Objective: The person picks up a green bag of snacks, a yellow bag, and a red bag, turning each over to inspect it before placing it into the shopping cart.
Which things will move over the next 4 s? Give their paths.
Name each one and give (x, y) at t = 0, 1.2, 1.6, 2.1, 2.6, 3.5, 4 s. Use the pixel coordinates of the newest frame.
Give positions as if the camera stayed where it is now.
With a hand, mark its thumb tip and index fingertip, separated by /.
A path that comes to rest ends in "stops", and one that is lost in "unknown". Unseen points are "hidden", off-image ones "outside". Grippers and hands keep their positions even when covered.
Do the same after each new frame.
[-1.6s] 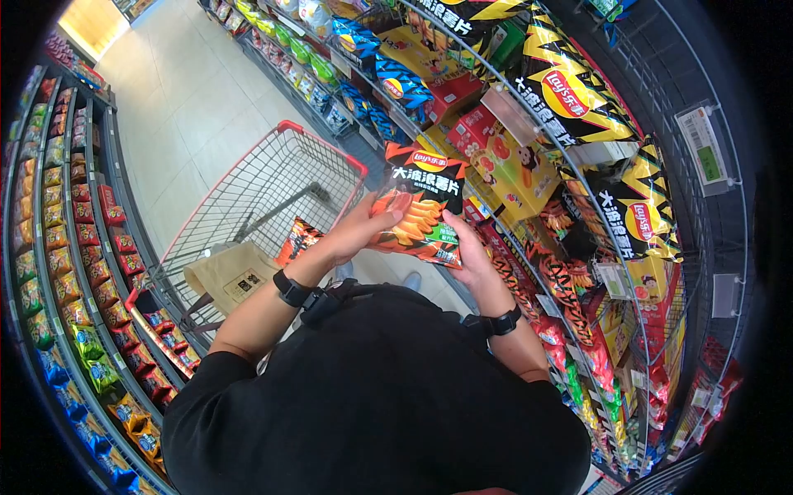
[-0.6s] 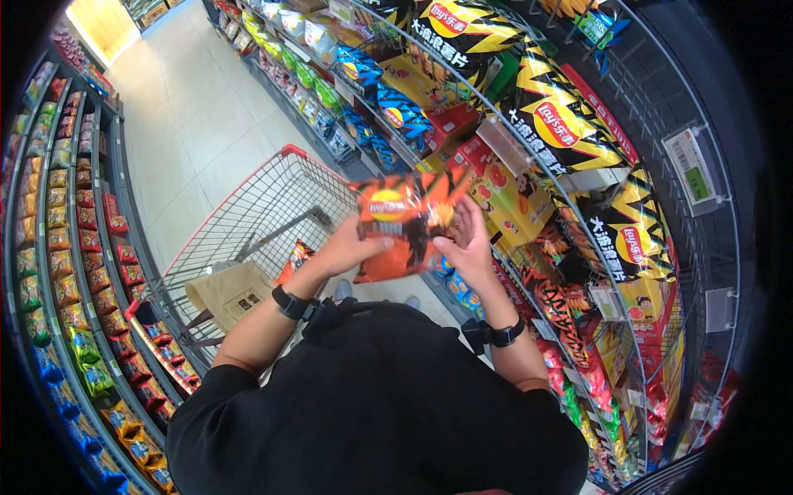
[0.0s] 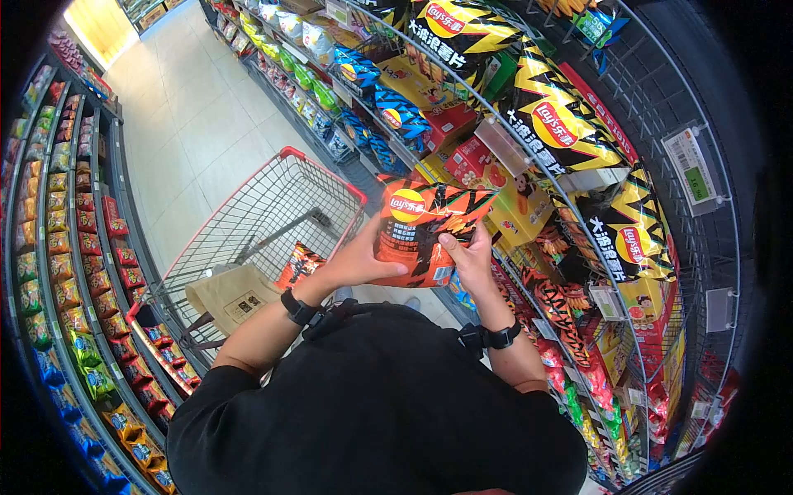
orange and black Lay's chip bag: (421, 233) (375, 221) (279, 236) (302, 266) (299, 264) stops
orange and black Lay's chip bag: (551, 245) (551, 245) (551, 245) (551, 245) (555, 286) (545, 285) (439, 275)
left hand: (408, 266)/(402, 208) (348, 219)/(348, 209) (270, 253)/(254, 233) (303, 260)/(293, 249) (494, 256)/(506, 242) (525, 302)/(554, 264) (428, 293)/(434, 253)
right hand: (441, 235)/(450, 208) (394, 229)/(378, 227) (369, 237)/(365, 233) (520, 253)/(537, 231) (546, 291)/(560, 273) (549, 298)/(556, 272) (452, 286)/(447, 250)

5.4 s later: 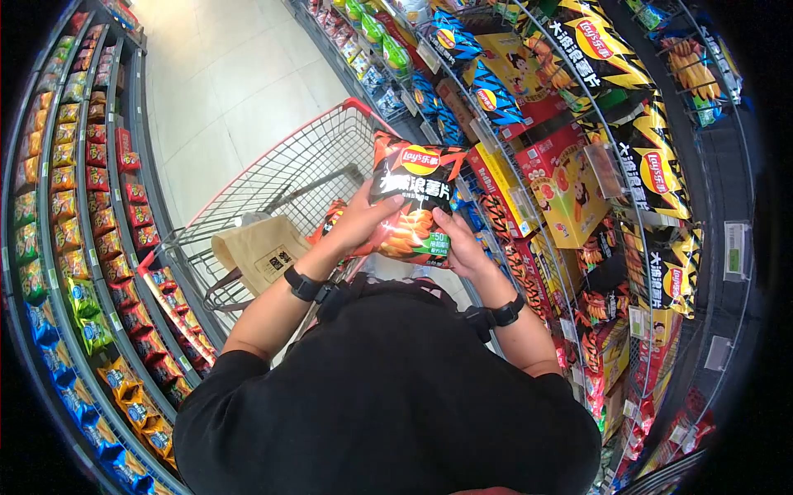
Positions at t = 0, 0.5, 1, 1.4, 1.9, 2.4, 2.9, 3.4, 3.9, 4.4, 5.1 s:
orange and black Lay's chip bag: (413, 202) (422, 188) (398, 179) (423, 201) (408, 204) (404, 205) (343, 183) (342, 234) (343, 224) stops
blue Lay's chip bag: (493, 98) (493, 98) (493, 98) (493, 98) (493, 98) (493, 98) (493, 98) (493, 98) (493, 98) (492, 97) (459, 217)
left hand: (401, 197)/(396, 179) (402, 210)/(399, 188) (388, 198)/(364, 160) (400, 226)/(385, 171) (386, 186)/(381, 166) (382, 196)/(383, 188) (342, 206)/(320, 179) (363, 207)/(350, 182) (482, 64)/(472, 33) (493, 87)/(497, 64) (458, 226)/(464, 175)
right hand: (435, 210)/(421, 203) (426, 208)/(429, 189) (429, 198)/(446, 164) (434, 199)/(438, 176) (428, 199)/(417, 194) (424, 203)/(408, 200) (432, 204)/(446, 176) (472, 147)/(496, 122) (505, 71)/(525, 56) (516, 106)/(518, 103) (507, 201)/(507, 198)

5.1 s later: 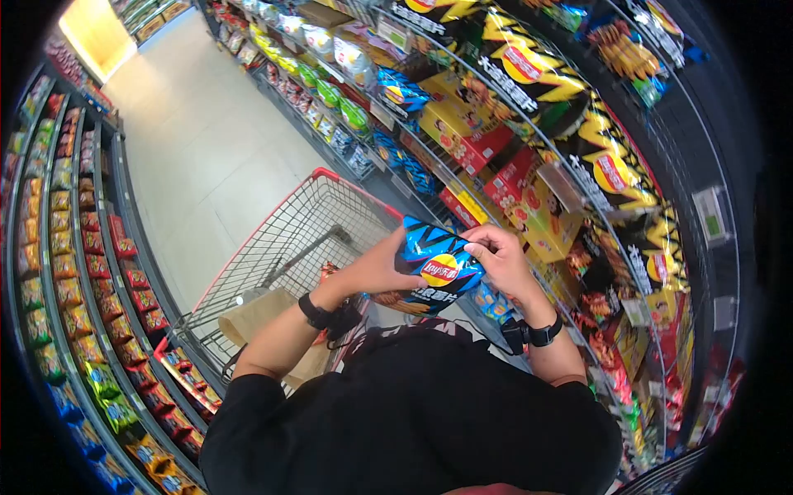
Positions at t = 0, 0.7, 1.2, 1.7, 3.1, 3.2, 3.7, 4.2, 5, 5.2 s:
blue Lay's chip bag: (431, 269) (507, 338) (552, 366) (549, 365) (554, 366) (552, 366) (571, 357) (575, 373) (573, 374) (566, 362)
left hand: (425, 281)/(424, 234) (519, 337)/(507, 300) (555, 381)/(553, 341) (553, 365)/(549, 346) (546, 349)/(544, 356) (545, 351)/(539, 348) (551, 368)/(551, 337) (555, 378)/(557, 345) (559, 364)/(553, 342) (553, 340)/(546, 336)
right hand: (467, 248)/(467, 244) (526, 339)/(523, 320) (571, 367)/(566, 352) (567, 366)/(554, 351) (565, 370)/(552, 355) (564, 371)/(552, 354) (556, 371)/(568, 339) (580, 374)/(591, 342) (581, 365)/(575, 340) (569, 364)/(555, 348)

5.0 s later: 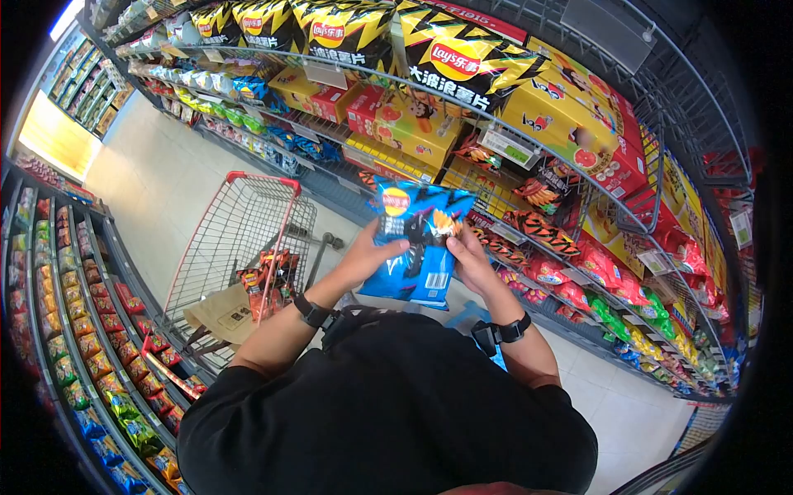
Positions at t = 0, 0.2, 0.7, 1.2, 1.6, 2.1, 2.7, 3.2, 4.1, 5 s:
blue Lay's chip bag: (416, 245) (407, 235) (385, 240) (332, 221) (256, 239) (259, 245) stops
orange and black Lay's chip bag: (545, 189) (545, 189) (545, 189) (545, 189) (545, 189) (545, 189) (550, 207) (529, 205) (505, 225) (359, 228)
left hand: (407, 243)/(402, 223) (389, 217)/(399, 221) (353, 213)/(369, 219) (284, 210)/(277, 201) (223, 228)/(215, 219) (257, 221)/(251, 208) (484, 166)/(478, 138) (513, 202)/(511, 180) (490, 218)/(507, 177) (288, 221)/(289, 190)
right hand: (448, 237)/(442, 215) (435, 244)/(424, 234) (401, 234)/(391, 232) (298, 227)/(308, 193) (257, 217)/(256, 202) (393, 180)/(403, 166) (540, 194)/(558, 183) (522, 201)/(537, 184) (526, 220)/(532, 206) (319, 213)/(330, 199)

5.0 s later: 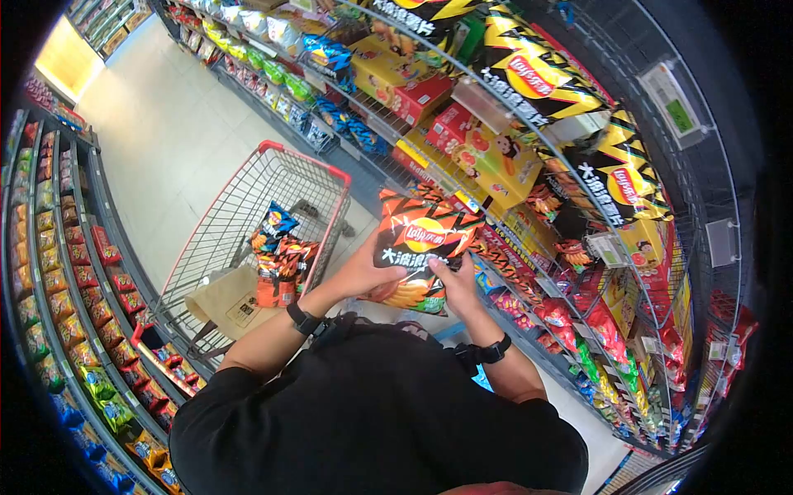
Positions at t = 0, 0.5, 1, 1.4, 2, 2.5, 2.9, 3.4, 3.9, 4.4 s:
orange and black Lay's chip bag: (419, 251) (405, 231) (420, 223) (427, 215) (400, 204) (418, 236) (427, 233) (413, 221) (411, 221) (364, 208)
left hand: (406, 271)/(399, 223) (379, 237)/(375, 218) (387, 227)/(389, 218) (381, 217)/(378, 193) (389, 217)/(384, 183) (388, 249)/(399, 211) (397, 253)/(406, 201) (391, 214)/(394, 201) (385, 213)/(391, 204) (339, 200)/(341, 191)
right hand: (431, 260)/(438, 242) (408, 254)/(407, 239) (428, 240)/(418, 231) (427, 233)/(426, 221) (415, 239)/(431, 205) (427, 234)/(437, 210) (433, 225)/(439, 211) (421, 233)/(418, 224) (424, 230)/(413, 224) (408, 241)/(401, 233)

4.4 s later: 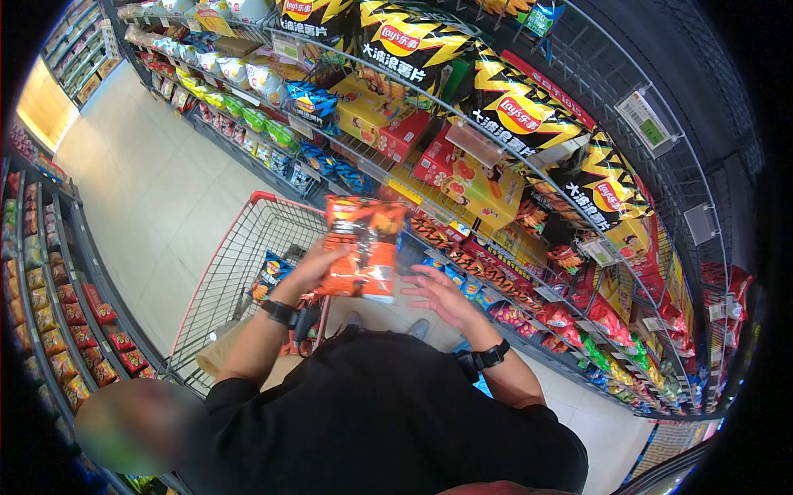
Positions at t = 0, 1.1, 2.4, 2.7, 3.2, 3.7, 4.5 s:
orange and black Lay's chip bag: (361, 247) (256, 269) stops
orange and black Lay's chip bag: (425, 228) (425, 228) (431, 234) (432, 230) (484, 309) (537, 336) (526, 347)
left hand: (349, 247)/(346, 238) (396, 272)/(396, 260) (438, 238)/(432, 235) (442, 238)/(438, 237) (485, 312)/(489, 304) (523, 337)/(534, 300) (531, 349)/(525, 324)
right hand: (421, 278)/(412, 271) (474, 293)/(464, 288) (497, 301)/(492, 296) (495, 303)/(492, 295) (476, 336)/(496, 301) (549, 345)/(549, 333) (539, 356)/(531, 342)

